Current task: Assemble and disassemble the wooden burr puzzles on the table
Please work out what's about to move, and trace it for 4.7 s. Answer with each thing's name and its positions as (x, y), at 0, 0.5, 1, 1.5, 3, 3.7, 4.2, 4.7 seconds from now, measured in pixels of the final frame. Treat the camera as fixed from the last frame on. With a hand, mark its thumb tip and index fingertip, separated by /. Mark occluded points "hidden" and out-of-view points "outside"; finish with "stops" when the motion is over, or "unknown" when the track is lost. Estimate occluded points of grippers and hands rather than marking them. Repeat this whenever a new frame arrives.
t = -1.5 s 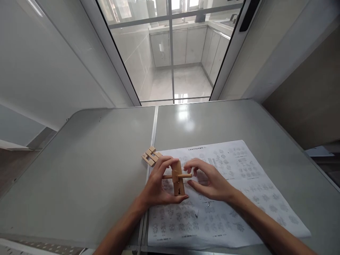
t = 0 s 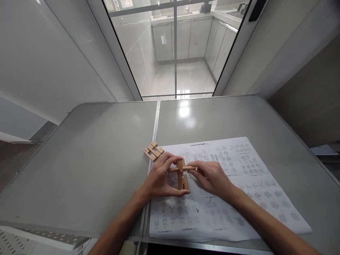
dark wooden slat with side notch: (181, 170) (180, 170) (184, 172) (199, 146) (188, 155) stops
dark wooden slat with closed slot: (182, 169) (181, 168) (183, 170) (173, 158) (184, 166) (189, 161) (192, 162) (192, 161)
dark wooden slat marked 3: (183, 177) (183, 177) (184, 177) (174, 165) (184, 177) stops
left hand: (191, 195)/(184, 160) (191, 195)/(183, 158) (193, 198)/(186, 158) (184, 177)/(172, 149) (192, 196)/(185, 157) (196, 199)/(190, 159) (188, 178)/(198, 171) (188, 178)/(198, 170)
right hand: (190, 170)/(186, 169) (186, 180)/(182, 167) (187, 176)/(182, 174) (197, 156)/(196, 152) (193, 168)/(199, 174) (194, 164)/(204, 171) stops

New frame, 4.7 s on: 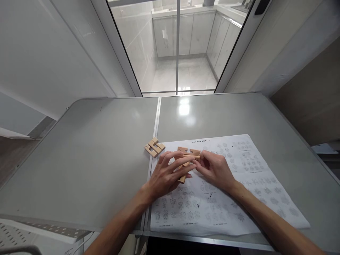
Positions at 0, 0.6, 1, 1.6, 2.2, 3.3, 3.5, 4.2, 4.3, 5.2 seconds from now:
dark wooden slat with side notch: (189, 151) (195, 139) (199, 130) (199, 130) (199, 130) (199, 133) (196, 134) (193, 137) (193, 142) (187, 169)
dark wooden slat with closed slot: (193, 157) (203, 143) (204, 136) (189, 155) (186, 158) (187, 157) (187, 157) (187, 157) (187, 157) (184, 175)
dark wooden slat marked 3: (183, 172) (182, 172) (177, 168) (179, 170) (182, 173) (182, 173) (182, 173) (182, 173) (182, 173) (180, 179)
left hand: (189, 174)/(199, 166) (191, 177)/(195, 167) (187, 166)/(190, 168) (182, 162)/(179, 157) (182, 162)/(180, 158) (182, 161)/(179, 161) (182, 162)/(179, 161) (182, 162)/(180, 161) (183, 162)/(179, 160) (192, 180)/(194, 163)
right hand: (195, 160)/(206, 168) (208, 146)/(218, 155) (212, 140)/(212, 145) (197, 157)/(204, 163) (194, 157)/(195, 154) (202, 146)/(199, 137) (202, 148)/(195, 140) (201, 151)/(192, 142) (200, 151)/(193, 145) (196, 159)/(192, 160)

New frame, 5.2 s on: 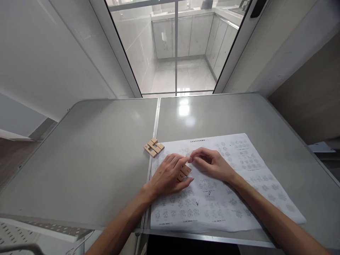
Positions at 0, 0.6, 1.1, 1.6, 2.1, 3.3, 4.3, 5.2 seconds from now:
dark wooden slat with side notch: (185, 168) (171, 164) (170, 165) (160, 160) (160, 160) (158, 157) stops
dark wooden slat with closed slot: (183, 174) (170, 171) (168, 173) (157, 167) (156, 167) (153, 165) stops
dark wooden slat marked 3: (180, 178) (168, 178) (167, 182) (155, 175) (155, 177) (150, 173) stops
left hand: (191, 179)/(192, 162) (175, 169)/(174, 162) (175, 176)/(172, 164) (164, 168)/(158, 157) (160, 163)/(154, 154) (206, 183)/(200, 186) stops

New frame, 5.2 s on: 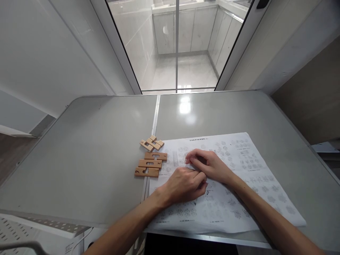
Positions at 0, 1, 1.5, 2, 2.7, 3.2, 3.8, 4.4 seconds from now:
left hand: (203, 182)/(199, 185) (203, 182)/(199, 185) (203, 182)/(199, 185) (203, 182)/(199, 185) (195, 167)/(191, 174) (164, 141)/(154, 133) stops

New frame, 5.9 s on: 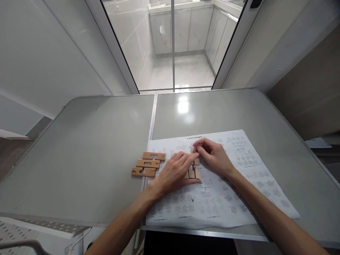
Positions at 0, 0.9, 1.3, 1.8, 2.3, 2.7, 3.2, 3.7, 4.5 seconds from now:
pale notched wooden block marked 1: (186, 174) (185, 165) (185, 159) (185, 158) (183, 156) (183, 155) (182, 152) (178, 148) (186, 152)
pale notched wooden block: (197, 167) (195, 162) (196, 158) (198, 151) (197, 150) (197, 152) (196, 151) (195, 149) (195, 149)
left hand: (202, 183)/(202, 155) (195, 183)/(189, 157) (197, 176)/(188, 148) (196, 174)/(187, 147) (195, 170)/(186, 145) (194, 168)/(184, 144) (191, 164)/(183, 141) (187, 157)/(178, 137) (190, 164)/(191, 145)
right hand: (197, 146)/(194, 148) (195, 155)/(194, 156) (195, 154)/(193, 153) (198, 145)/(196, 147) (197, 145)/(194, 146) (196, 147)/(196, 149) (193, 152)/(192, 146) (189, 178)/(187, 160) (201, 185)/(184, 163)

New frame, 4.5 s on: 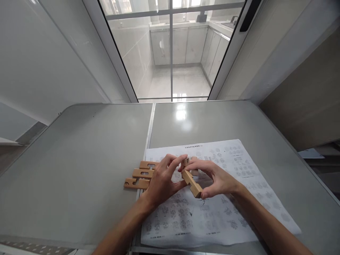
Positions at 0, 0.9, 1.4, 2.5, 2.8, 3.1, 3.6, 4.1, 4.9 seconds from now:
pale notched wooden block marked 1: (184, 164) (177, 159) (188, 168) (186, 183) (187, 182) (189, 183) (191, 182) (194, 170) (178, 158)
pale notched wooden block marked 2: (191, 183) (195, 149) (198, 147) (184, 176) (184, 176) (186, 174) (187, 173) (188, 165) (178, 155)
left hand: (189, 176)/(189, 156) (180, 161)/(187, 161) (182, 160)/(186, 168) (187, 165)/(188, 173) (187, 165)/(188, 171) (188, 167)/(190, 170) (189, 173)/(191, 170) (197, 184)/(191, 159) (186, 166)/(179, 150)
right hand: (199, 201)/(182, 175) (198, 154)/(197, 150) (201, 151)/(195, 149) (187, 176)/(191, 175) (187, 175)/(195, 176) (188, 173)/(195, 174) (188, 172)/(196, 175) (194, 158)/(197, 164) (192, 159)/(193, 155)

